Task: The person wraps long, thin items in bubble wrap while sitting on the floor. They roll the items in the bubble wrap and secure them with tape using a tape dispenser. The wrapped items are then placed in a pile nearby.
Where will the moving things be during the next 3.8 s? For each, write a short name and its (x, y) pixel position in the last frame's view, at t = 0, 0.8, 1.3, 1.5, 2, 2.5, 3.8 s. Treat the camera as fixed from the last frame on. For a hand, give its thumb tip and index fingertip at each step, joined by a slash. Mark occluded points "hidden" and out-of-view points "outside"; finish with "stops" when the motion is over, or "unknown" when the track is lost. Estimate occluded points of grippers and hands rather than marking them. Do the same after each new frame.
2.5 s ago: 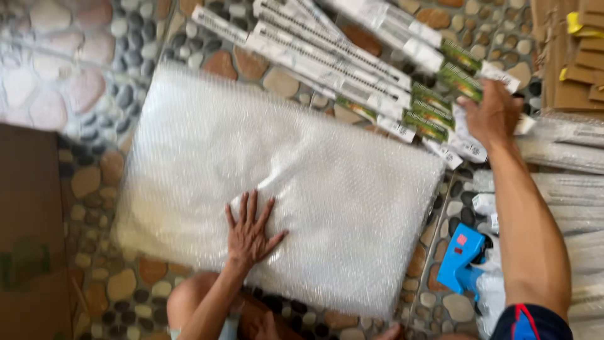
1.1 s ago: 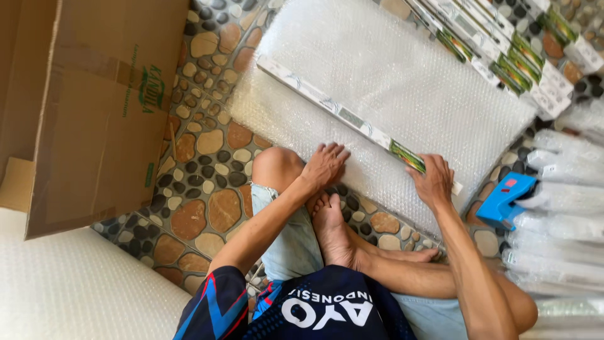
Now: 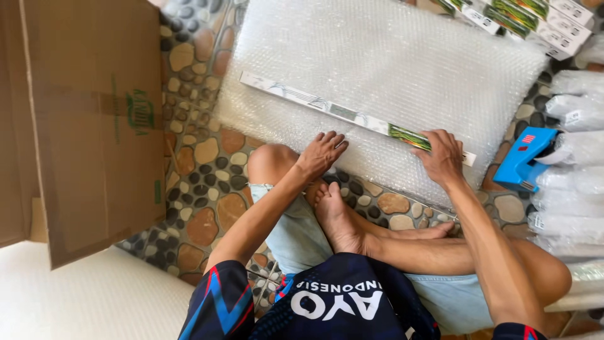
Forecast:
long white and green box: (351, 116) (348, 112) (352, 114) (351, 114) (352, 119) (348, 111) (378, 47)
bubble wrap sheet: (377, 90) (366, 77) (369, 65) (373, 64) (380, 71) (371, 68) (381, 39)
left hand: (336, 155)/(345, 144) (349, 130)/(346, 130) (357, 104)/(351, 105) (356, 107)/(352, 104) (236, 75)/(234, 72) (346, 124)/(335, 101) (405, 42)/(390, 14)
right hand: (412, 152)/(419, 133) (429, 166)/(432, 148) (446, 159)/(455, 146) (444, 160)/(454, 145) (448, 163)/(457, 148) (443, 160)/(459, 144) (405, 71)/(432, 46)

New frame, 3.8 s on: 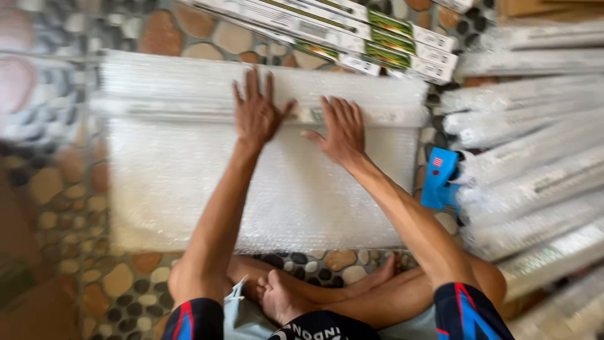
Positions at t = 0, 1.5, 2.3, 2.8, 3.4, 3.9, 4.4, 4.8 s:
long white and green box: (269, 113) (308, 276) (326, 287) (323, 293) (319, 279) (313, 283) (310, 280) (338, 286)
bubble wrap sheet: (269, 104) (308, 275) (325, 286) (322, 292) (318, 278) (312, 282) (310, 279) (337, 285)
blue tape dispenser: (441, 179) (415, 179) (442, 213) (428, 197) (423, 193) stops
left hand: (294, 101)/(269, 76) (314, 316)/(299, 302) (327, 325)/(308, 288) outside/(319, 313) (326, 309)/(314, 276) (324, 310)/(309, 284) (324, 306)/(304, 273) (345, 316)/(315, 268)
right hand: (304, 131)/(322, 100) (410, 203)/(428, 192) (400, 242)/(402, 236) (424, 212)/(431, 208) (414, 201)/(415, 203) (412, 201)/(412, 205) (419, 233)/(420, 234) (335, 307)/(353, 301)

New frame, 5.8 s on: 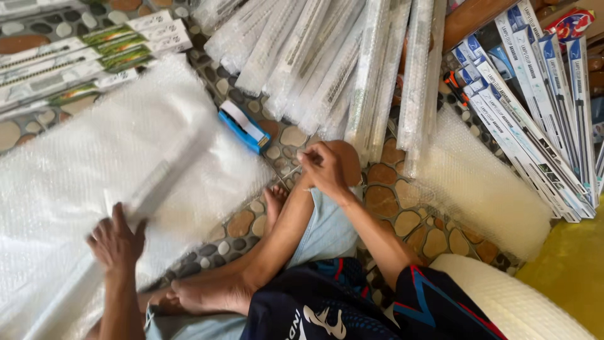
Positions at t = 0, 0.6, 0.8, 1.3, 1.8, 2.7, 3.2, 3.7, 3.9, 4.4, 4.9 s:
long white and green box: (123, 219) (107, 229) stops
bubble wrap sheet: (123, 219) (109, 231) stops
stack of clear tape rolls: hidden outside outside outside outside (225, 312) (205, 319) outside outside stops
clear tape roll with red tab: hidden hidden hidden hidden hidden (243, 290) (303, 225) (233, 222) (217, 243) (212, 273) (197, 281)
left hand: (141, 217)/(112, 207) (255, 147)/(207, 132) (267, 153)/(215, 137) (264, 170)/(213, 157) (249, 152)/(224, 139) (265, 338)/(207, 280) outside/(174, 320) outside outside (204, 279)/(212, 275) (181, 283)/(195, 280)
right hand: (299, 156)/(304, 156) outside outside (447, 19)/(460, 9) outside (245, 321)/(246, 312) (313, 239)/(310, 232) (247, 226)/(231, 223) (230, 246)/(216, 242) (226, 264)/(232, 255) (203, 286)/(205, 274)

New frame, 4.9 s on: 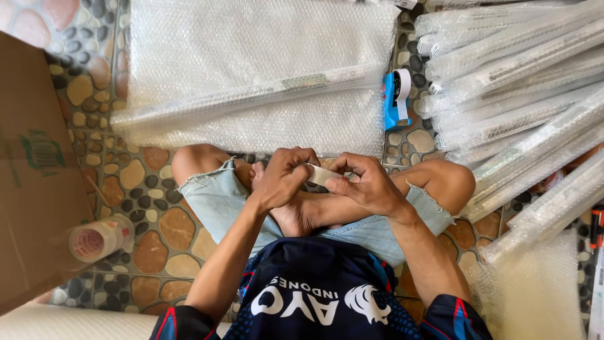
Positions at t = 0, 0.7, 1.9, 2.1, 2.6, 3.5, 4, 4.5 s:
clear tape roll with red tab: (324, 177) (316, 199) (310, 137) (305, 137) stops
empty white tape core: (402, 84) (402, 84) (404, 80) (402, 82) (401, 81) (380, 115) (293, 192) (269, 205)
black tape dispenser spool: (396, 84) (396, 84) (399, 79) (396, 81) (396, 82) (379, 115) (293, 193) (271, 212)
left hand: (312, 169)/(318, 175) (315, 169)/(304, 184) (303, 119)/(296, 126) (308, 128)/(293, 119) (393, 119)/(391, 103) (366, 118)/(369, 120) (285, 189)/(286, 192) (259, 211)/(254, 204)
right hand: (327, 184)/(328, 178) (326, 207)/(327, 169) (395, 92)/(410, 88) (396, 91)/(408, 90) (395, 82)/(404, 84) (395, 103)/(388, 102) (309, 208)/(300, 192) (280, 208)/(283, 195)

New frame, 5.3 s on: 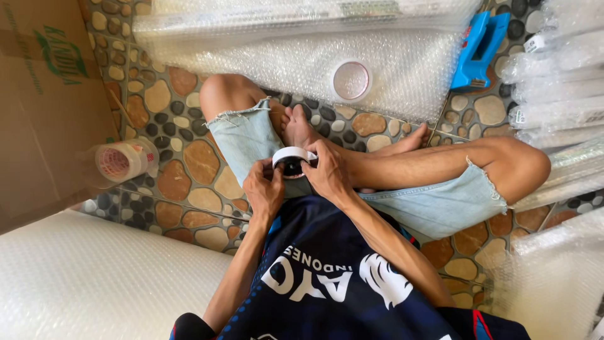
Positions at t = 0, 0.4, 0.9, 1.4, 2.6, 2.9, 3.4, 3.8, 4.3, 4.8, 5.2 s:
clear tape roll with red tab: (350, 80) (350, 80) (350, 80) (354, 87) (291, 166) (290, 167) (295, 172) (307, 163) (314, 156) (320, 173) (324, 182)
empty white tape core: (292, 161) (292, 168) (371, 148) (544, 120) hidden hidden hidden hidden hidden hidden hidden
black tape dispenser spool: (292, 167) (288, 158) (285, 158) (282, 155) (291, 166) (291, 167) (296, 173) (307, 162) (315, 156) (323, 171) (330, 180)
left hand: (281, 166)/(273, 163) (281, 169)/(274, 173) (337, 188)/(312, 151) (351, 114)/(353, 103) (267, 163)/(251, 144) (277, 164)/(273, 150) (286, 172)/(282, 157) (300, 164)/(293, 157) (305, 170)/(305, 153) (301, 154)/(318, 146) (307, 151)/(331, 151)
right hand: (302, 163)/(309, 150) (300, 162)/(307, 158) (382, 145)/(397, 137) (557, 124)/(584, 118) (302, 167)/(306, 148) (300, 170)/(307, 146) (305, 173)/(308, 155) (321, 155)/(319, 143) (323, 167)/(325, 150) (306, 217)/(329, 130) (309, 213)/(333, 143)

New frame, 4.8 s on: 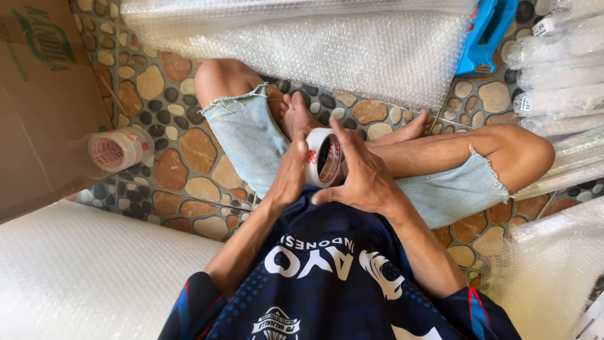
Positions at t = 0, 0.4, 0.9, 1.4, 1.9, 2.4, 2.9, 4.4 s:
clear tape roll with red tab: (323, 158) (327, 167) (333, 172) (359, 165) (357, 183) (352, 150) (310, 133) (322, 156)
black tape dispenser spool: (325, 156) (332, 166) (332, 171) (380, 152) (364, 154) (348, 156) (313, 137) (324, 163)
left hand: (303, 137)/(321, 130) (310, 135)/(334, 135) (311, 121)/(344, 131) (338, 131)/(354, 129) (338, 148)/(362, 152) (312, 119)/(329, 103) (282, 111)/(293, 131) (270, 137)/(309, 138)
right hand: (309, 203)/(333, 112) (312, 199)/(337, 126) (319, 202)/(330, 136) (336, 208)/(362, 123) (342, 221)/(366, 136) (335, 140)/(341, 101) (333, 124)/(330, 122) (339, 176)/(346, 153)

